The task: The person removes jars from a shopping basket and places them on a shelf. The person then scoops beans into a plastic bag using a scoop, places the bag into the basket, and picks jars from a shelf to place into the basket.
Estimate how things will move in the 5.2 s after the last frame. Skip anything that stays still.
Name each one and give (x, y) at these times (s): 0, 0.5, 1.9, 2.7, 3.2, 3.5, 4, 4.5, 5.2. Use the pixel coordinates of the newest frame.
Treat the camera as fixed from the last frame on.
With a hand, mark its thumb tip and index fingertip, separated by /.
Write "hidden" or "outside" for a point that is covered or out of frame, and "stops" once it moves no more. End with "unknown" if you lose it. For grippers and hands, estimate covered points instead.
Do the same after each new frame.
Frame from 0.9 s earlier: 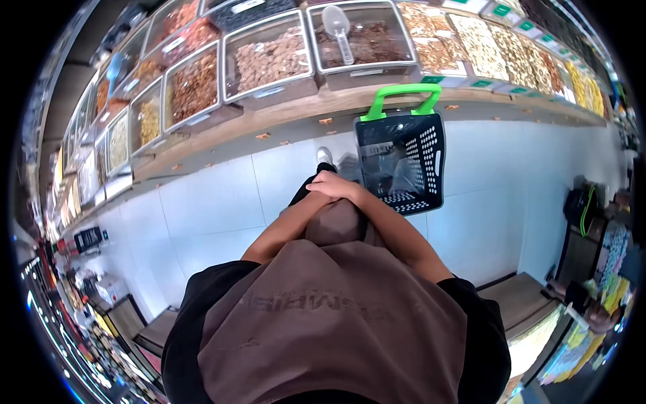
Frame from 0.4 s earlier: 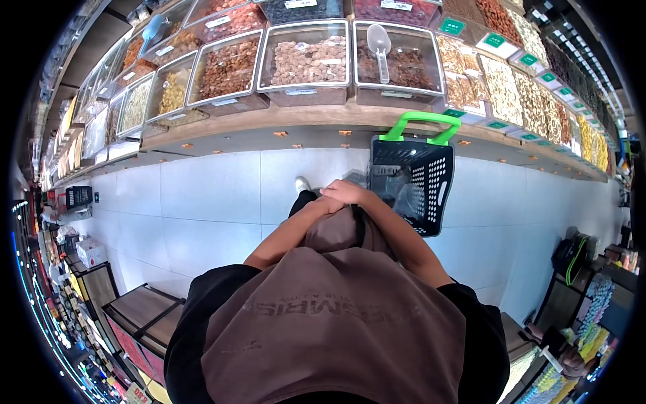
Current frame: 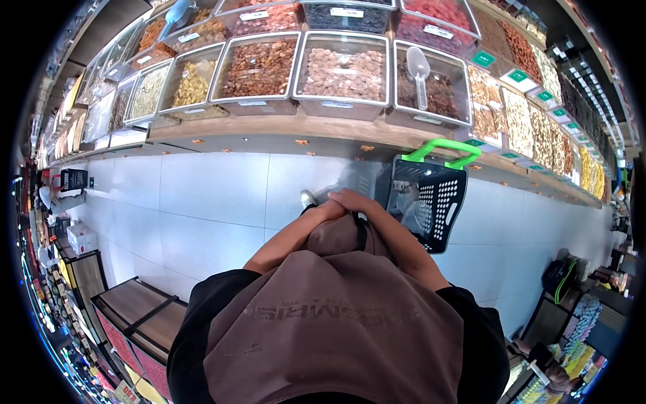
clear labeled jar of dried peel pieces: hidden hidden hidden hidden outside (315, 43) (358, 101) (292, 259) (430, 348)
clear labeled jar of dried peel pieces: hidden hidden hidden hidden (511, 27) (467, 69) (390, 96) (346, 263) (440, 363)
left hand: (348, 211)/(352, 209) (321, 185)/(327, 181) outside unknown
right hand: (327, 196)/(335, 203) (314, 162)/(314, 172) outside unknown

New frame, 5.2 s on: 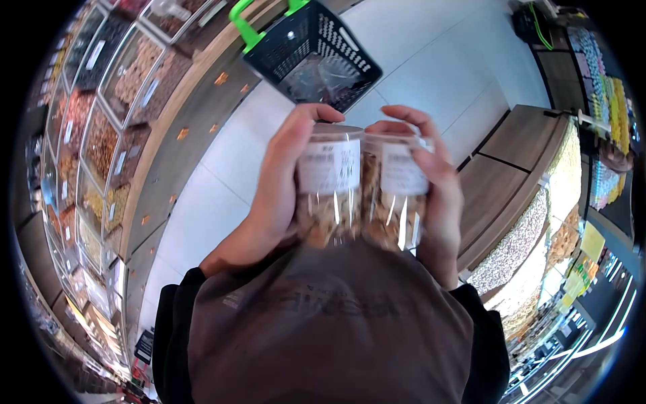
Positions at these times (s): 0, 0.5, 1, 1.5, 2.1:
clear labeled jar of dried peel pieces: (329, 186) (422, 152) (353, 97) (329, 99) (317, 101)
clear labeled jar of dried peel pieces: (395, 191) (444, 144) (378, 84) (332, 81) (320, 91)
left hand: (300, 116)/(338, 124) (416, 126)/(418, 131) (364, 95)/(342, 84) (327, 100)/(316, 95) (325, 107)/(318, 100)
right hand: (420, 151)/(388, 115) (445, 120)/(429, 124) (371, 74)/(373, 63) (337, 86)/(330, 76) (329, 98)/(321, 94)

